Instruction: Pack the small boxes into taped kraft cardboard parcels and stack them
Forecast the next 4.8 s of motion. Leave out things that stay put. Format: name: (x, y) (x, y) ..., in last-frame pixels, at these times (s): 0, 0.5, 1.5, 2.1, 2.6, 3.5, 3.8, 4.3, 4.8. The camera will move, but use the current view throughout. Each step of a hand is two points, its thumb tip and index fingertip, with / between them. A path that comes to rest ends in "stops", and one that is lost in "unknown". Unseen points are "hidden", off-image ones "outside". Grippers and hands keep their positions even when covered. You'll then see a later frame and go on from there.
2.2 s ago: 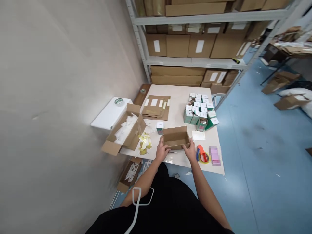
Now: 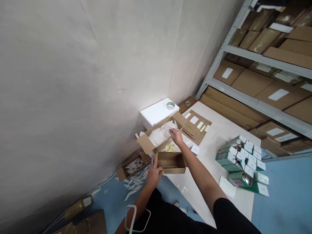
small kraft cardboard box: (172, 162) (193, 167) (211, 174) (206, 180) (206, 180) (206, 180) (206, 180) (208, 178) (215, 188)
green and white product box: (194, 150) (194, 150) (194, 150) (194, 149) (186, 146) (212, 173) (209, 178) (207, 178) (211, 184)
white foam padding piece: (172, 131) (198, 163) (204, 172) (203, 175) (203, 175) (203, 175) hidden hidden hidden
left hand: (162, 172)/(163, 172) (187, 176)/(186, 175) (198, 176)/(198, 175) (190, 151)/(192, 149) (188, 147)/(185, 139) (204, 163)/(203, 162) (203, 168)/(202, 158) (198, 179)/(196, 177) (204, 191)/(204, 190)
right hand: (171, 132)/(168, 130) (210, 170)/(205, 165) (215, 175)/(216, 168) (200, 150)/(199, 149) (190, 148)/(188, 145) (220, 183)/(228, 183) (222, 185)/(227, 183) (215, 186)/(216, 179) (218, 181)/(215, 175)

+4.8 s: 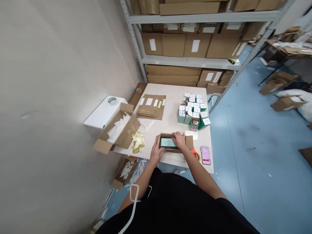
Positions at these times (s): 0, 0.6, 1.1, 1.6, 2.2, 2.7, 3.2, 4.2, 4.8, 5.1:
small kraft cardboard box: (172, 143) (146, 142) (125, 152) (122, 156) (125, 153) (143, 144) (166, 136) stops
green and white product box: (169, 142) (142, 146) (122, 154) (119, 157) (124, 155) (141, 147) (165, 138) stops
left hand: (164, 150)/(165, 150) (142, 155)/(144, 154) (120, 165)/(123, 164) (117, 168)/(121, 166) (121, 166)/(124, 164) (138, 157)/(141, 156) (158, 144)/(160, 144) (158, 149)/(161, 140) (157, 140)/(157, 134) (159, 140)/(161, 130)
right hand: (173, 137)/(171, 134) (143, 137)/(139, 132) (116, 138)/(110, 133) (111, 145)/(111, 145) (110, 140)/(109, 137) (148, 146)/(144, 140) (173, 137)/(173, 130) (177, 148)/(185, 141) (175, 144)/(178, 143) (176, 143)/(181, 141)

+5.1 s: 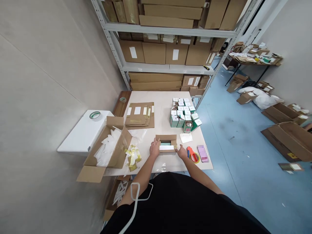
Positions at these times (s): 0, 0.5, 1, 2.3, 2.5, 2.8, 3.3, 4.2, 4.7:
orange and blue tape dispenser: (193, 155) (193, 155) (193, 155) (182, 144) (172, 140) (170, 146) (169, 147) stops
left hand: (159, 149)/(159, 139) (160, 144)/(161, 136) (162, 157)/(160, 144) (163, 157)/(162, 145) (163, 157)/(162, 145) (160, 149)/(161, 144) (167, 141)/(167, 141) (165, 140)/(166, 141) (156, 137)/(157, 138)
right hand: (176, 149)/(180, 145) (176, 149)/(181, 145) (179, 149)/(181, 142) (180, 148)/(182, 144) (171, 145)/(172, 140) (168, 152)/(169, 145) (168, 153)/(168, 145) (167, 149)/(169, 147) (167, 147)/(171, 146)

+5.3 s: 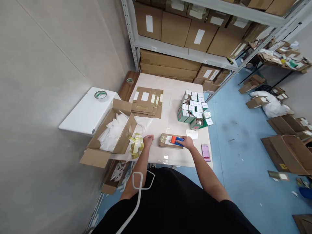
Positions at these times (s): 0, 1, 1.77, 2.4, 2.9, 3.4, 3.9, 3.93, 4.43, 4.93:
small kraft cardboard box: (171, 141) (171, 141) (172, 140) (175, 141) (178, 141) (172, 140) (165, 139) (165, 139) (164, 141) (182, 146)
orange and blue tape dispenser: (177, 141) (176, 140) (177, 140) (193, 141) (197, 143) (191, 143) (171, 136) (170, 136) (166, 136) (184, 142)
right hand: (176, 140)/(181, 142) (175, 139)/(180, 141) (176, 140)/(181, 141) (192, 141)/(197, 142) (197, 143)/(202, 144) (190, 141)/(194, 145) (171, 135)/(176, 139) (170, 135)/(175, 138) (165, 135)/(172, 135) (182, 141)/(188, 139)

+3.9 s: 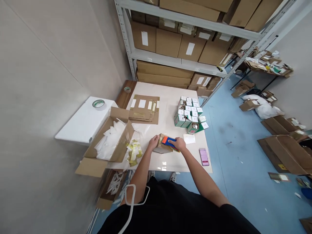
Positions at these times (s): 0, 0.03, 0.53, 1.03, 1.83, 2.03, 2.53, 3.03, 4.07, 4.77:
small kraft cardboard box: (163, 144) (163, 144) (161, 146) (179, 151) (179, 148) (180, 148) (180, 148) (179, 149) (168, 146) (164, 147)
orange and blue tape dispenser: (169, 142) (168, 142) (164, 141) (181, 147) (194, 147) (197, 149) (197, 150) (199, 150) (182, 149) (166, 147)
left hand: (158, 136)/(159, 136) (159, 136)/(159, 136) (158, 136)/(157, 136) (174, 141)/(173, 142) (173, 141)/(173, 142) (173, 141)/(173, 142) (174, 141)/(173, 142) (174, 141)/(173, 142) (159, 140)/(158, 140) (158, 143)/(156, 141)
right hand: (169, 141)/(174, 144) (168, 140)/(173, 143) (163, 141)/(170, 140) (180, 146)/(186, 144) (193, 147)/(198, 148) (196, 148)/(202, 149) (197, 149)/(203, 151) (198, 150)/(205, 153) (182, 148)/(187, 150) (166, 147)/(172, 147)

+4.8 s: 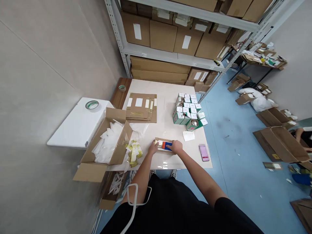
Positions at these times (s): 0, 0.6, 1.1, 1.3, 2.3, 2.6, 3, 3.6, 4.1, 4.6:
small kraft cardboard box: (164, 146) (179, 149) (179, 149) (179, 150) (172, 147) (167, 145) (165, 147) (169, 146) stops
orange and blue tape dispenser: (167, 146) (184, 149) (194, 150) (196, 151) (193, 153) (178, 148) (170, 145) (181, 145) (188, 148) (190, 150)
left hand: (158, 142)/(156, 140) (173, 145)/(170, 142) (173, 144)/(169, 142) (173, 144)/(169, 142) (165, 142)/(160, 140) (160, 138)/(157, 136) (161, 141)/(158, 138) (165, 141)/(162, 139) stops
right hand: (166, 146)/(172, 145) (184, 148)/(188, 148) (194, 150)/(199, 152) (197, 151)/(201, 152) (194, 152)/(199, 157) (180, 148)/(184, 151) (170, 144)/(175, 144) (183, 145)/(188, 146) (188, 148)/(193, 148) (191, 150)/(194, 151)

